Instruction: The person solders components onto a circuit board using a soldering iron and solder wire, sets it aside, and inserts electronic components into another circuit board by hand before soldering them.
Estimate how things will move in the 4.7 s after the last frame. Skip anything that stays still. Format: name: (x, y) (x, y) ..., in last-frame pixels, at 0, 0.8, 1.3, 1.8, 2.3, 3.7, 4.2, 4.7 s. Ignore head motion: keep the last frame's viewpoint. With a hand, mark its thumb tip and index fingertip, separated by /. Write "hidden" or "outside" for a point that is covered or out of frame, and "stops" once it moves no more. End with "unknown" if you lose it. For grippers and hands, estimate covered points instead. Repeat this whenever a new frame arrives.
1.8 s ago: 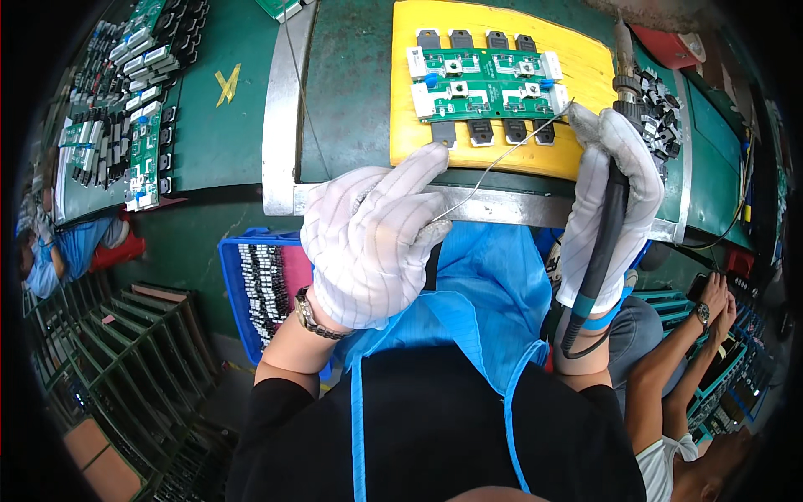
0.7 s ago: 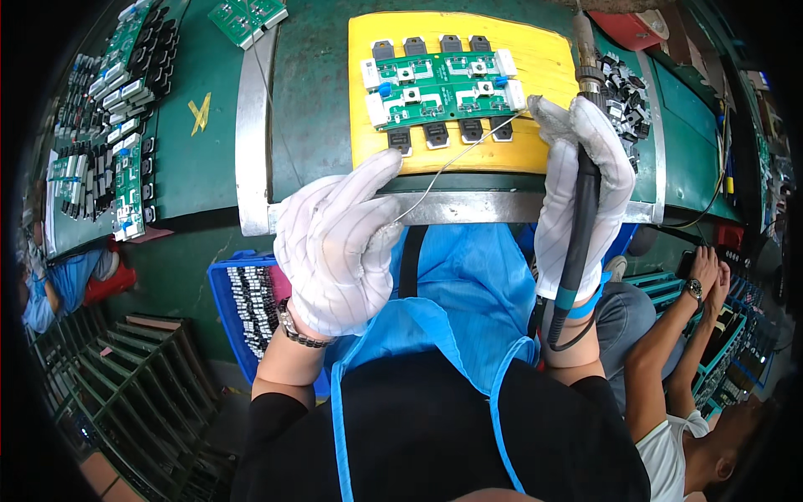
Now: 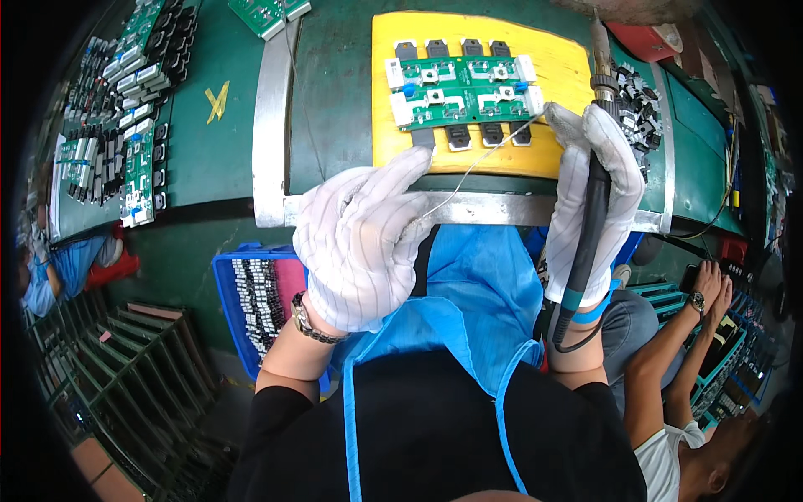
soldering iron: (600, 167) (549, 136) (522, 123) (473, 82) (645, 176) (557, 190) (560, 189) (553, 192)
solder wire: (457, 188) (433, 163) (434, 153) (404, 165) (371, 179) (336, 199) (448, 191) (455, 195)
left hand: (418, 208)/(418, 199) (401, 200)/(400, 190) (400, 191)/(402, 182) (373, 185)/(360, 146) (329, 192)/(329, 168) (296, 241)/(296, 229) (416, 214)/(411, 203) (418, 219)/(414, 206)
right hand: (562, 155)/(589, 119) (475, 126)/(547, 64) (464, 122)/(524, 52) (463, 96)/(498, 42) (625, 138)/(656, 96) (566, 190)/(583, 167) (568, 187)/(584, 165) (573, 196)/(572, 166)

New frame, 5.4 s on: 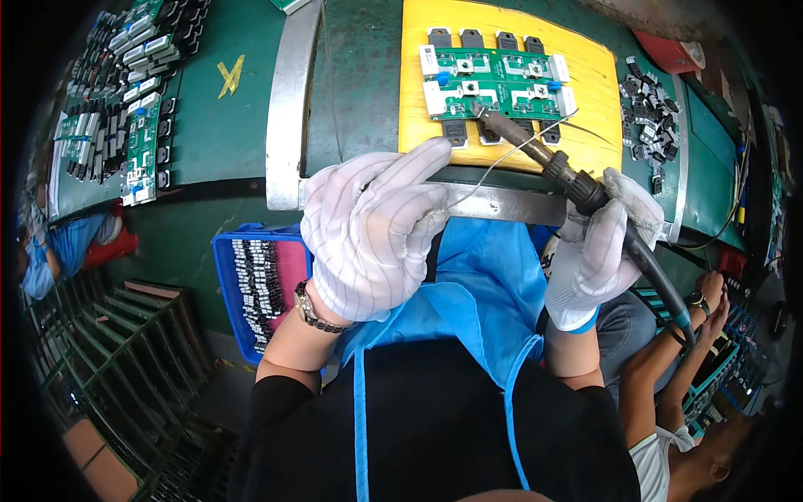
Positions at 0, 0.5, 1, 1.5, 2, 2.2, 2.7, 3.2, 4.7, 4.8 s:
soldering iron: (587, 195) (625, 230) (602, 221) (573, 200) (584, 198) (571, 193) (567, 191) (643, 205) (727, 236) (716, 219)
solder wire: (479, 184) (477, 182) (354, 189) (370, 188) (386, 193) (390, 194) (409, 191) (369, 174) hidden hidden
green circuit board with eight transistors: (496, 84) (496, 84) (496, 84) (496, 84) (496, 84) (496, 84) (496, 84) (496, 84) (527, 78) (495, 78)
left hand: (432, 208)/(439, 194) (433, 206)/(432, 189) (307, 238)/(306, 236) (330, 234)/(324, 216) (343, 238)/(341, 220) (357, 242)/(353, 225) (372, 232)/(377, 218) (332, 222)/(329, 211) (424, 115)/(466, 37) (404, 122)/(434, 45)
right hand: (598, 203)/(611, 180) (636, 245)/(643, 225) (614, 228)/(626, 211) (580, 207)/(595, 181) (587, 211)/(604, 185) (575, 204)/(599, 177) (579, 202)/(590, 175) (667, 226)/(663, 195) (741, 247)/(738, 217) (733, 220)/(730, 200)

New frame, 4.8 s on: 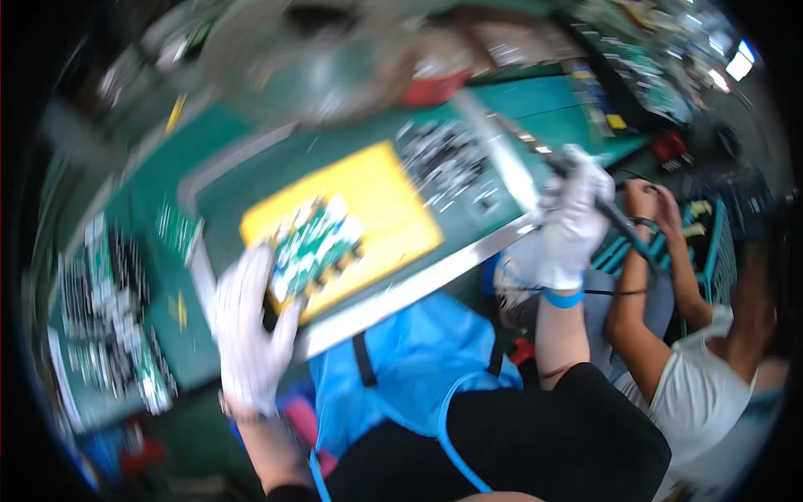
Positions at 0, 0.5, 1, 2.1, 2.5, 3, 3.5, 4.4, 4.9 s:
soldering iron: (571, 176) (551, 84) (557, 93) stops
green circuit board with eight transistors: (311, 248) (305, 248) (293, 255) (449, 202) (453, 204) (455, 190) (460, 198) (496, 206) (446, 197)
left hand: (287, 303)/(269, 249) (277, 302)/(252, 246) (262, 301)/(226, 254) (413, 238)/(412, 234) (429, 290)/(433, 250) (427, 282)/(432, 240) (435, 274)/(427, 244) (470, 259)/(435, 226) (387, 269)/(360, 232)
right hand: (583, 162)/(573, 145) (564, 79)/(549, 72) (548, 125)/(515, 117) (525, 189)/(477, 182) (490, 218)/(474, 224) (476, 235)/(458, 233) (548, 192)/(519, 193) (528, 194)/(511, 176) (532, 192)/(516, 168)

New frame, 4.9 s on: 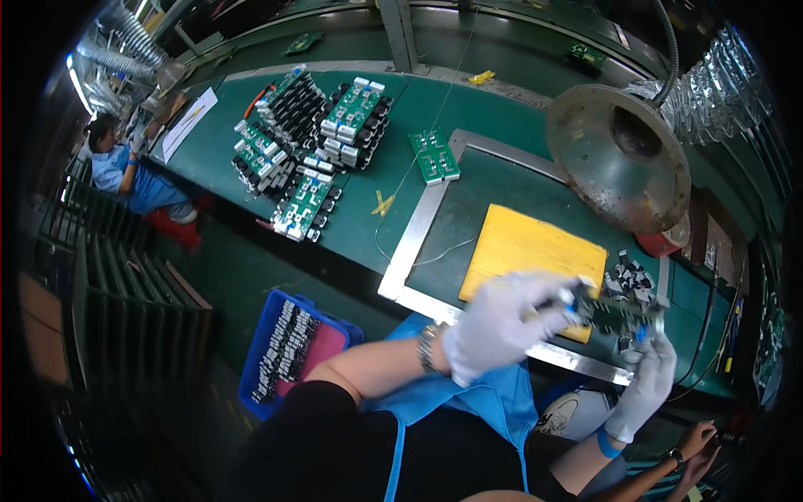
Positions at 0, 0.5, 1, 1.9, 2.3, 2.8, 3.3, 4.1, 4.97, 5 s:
green circuit board with eight transistors: (612, 314) (340, 198) (301, 197) (313, 196) stops
green circuit board with silver traces: (434, 157) (434, 157) (434, 157) (473, 185) (508, 188) (521, 239) (550, 297) hidden (555, 299) (555, 299)
yellow pad: (536, 267) (536, 267) (536, 267) (537, 275) (556, 257) (553, 215) stops
black transistor: hidden hidden hidden hidden hidden hidden (626, 341) (636, 342) (606, 336) (606, 335)
left hand: (565, 320)/(573, 288) (316, 209)/(331, 216) (283, 208)/(285, 241) (434, 199)/(436, 183) (474, 206)/(479, 186) (487, 259)/(504, 233) (533, 341)/(549, 312) (587, 325)/(597, 297) (523, 273)/(532, 269) (519, 277)/(527, 271)
right hand: (648, 356)/(652, 334) (669, 351)/(678, 333) (665, 350)/(675, 333) (565, 331)/(617, 295) (585, 309)/(629, 275) (641, 257)/(661, 240) (617, 350)/(640, 335) (632, 347)/(640, 335) (609, 349)/(617, 331) (606, 348)/(613, 329)

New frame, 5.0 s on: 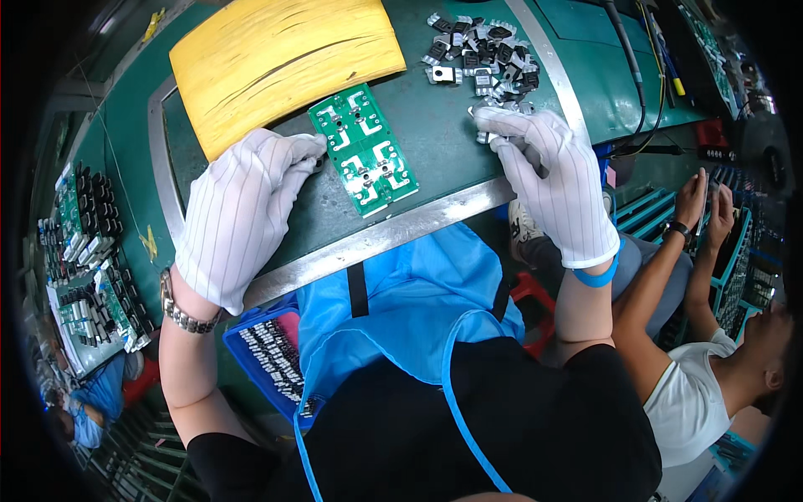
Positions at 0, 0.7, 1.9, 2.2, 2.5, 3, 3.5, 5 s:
black transistor: (484, 136) (476, 119) (377, 94) (377, 97) (379, 96) (382, 98) (383, 90) (383, 90)
black transistor: (316, 161) (285, 125) (306, 128) (308, 130) (311, 129) (316, 129) hidden (306, 129)
black transistor: hidden hidden hidden hidden hidden hidden (511, 104) (561, 89)
left hand: (300, 169)/(307, 151) (287, 139)/(299, 116) (315, 142)/(309, 108) (315, 145)/(308, 109) (314, 146)/(313, 111) (316, 142)/(324, 107) (349, 155)/(373, 85) (477, 112)/(464, 94)
right hand: (503, 147)/(491, 119) (495, 137)/(491, 105) (402, 95)/(376, 76) (401, 100)/(375, 80) (405, 100)/(379, 79) (413, 104)/(390, 81) (524, 122)/(526, 95) (572, 94)/(571, 73)

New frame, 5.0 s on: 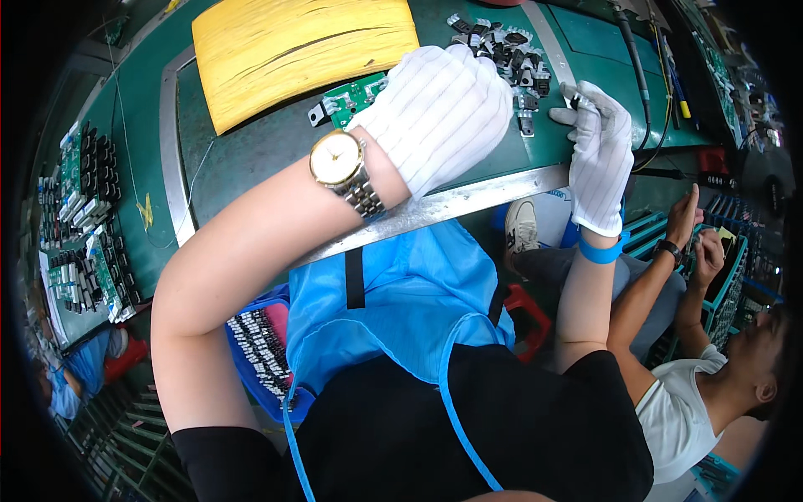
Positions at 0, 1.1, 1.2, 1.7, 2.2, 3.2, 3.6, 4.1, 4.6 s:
black transistor: (572, 100) (410, 109) stops
black transistor: hidden (329, 151) (330, 148) (349, 133) (345, 132) (335, 132) stops
left hand: (491, 113)/(481, 95) (313, 168)/(316, 143) (314, 164)/(317, 140) (322, 161)/(335, 127) (319, 156)/(334, 127) (322, 152)/(334, 107) (320, 144)/(341, 103) (319, 146)/(338, 103) (324, 138)/(341, 97)
right hand: (583, 106)/(583, 86) (443, 119)/(426, 92) (438, 118)/(422, 92) (439, 117)/(424, 93) (439, 122)/(419, 97) (436, 108)/(418, 75) (431, 93)/(406, 75) (427, 96)/(403, 73) (432, 99)/(405, 75)

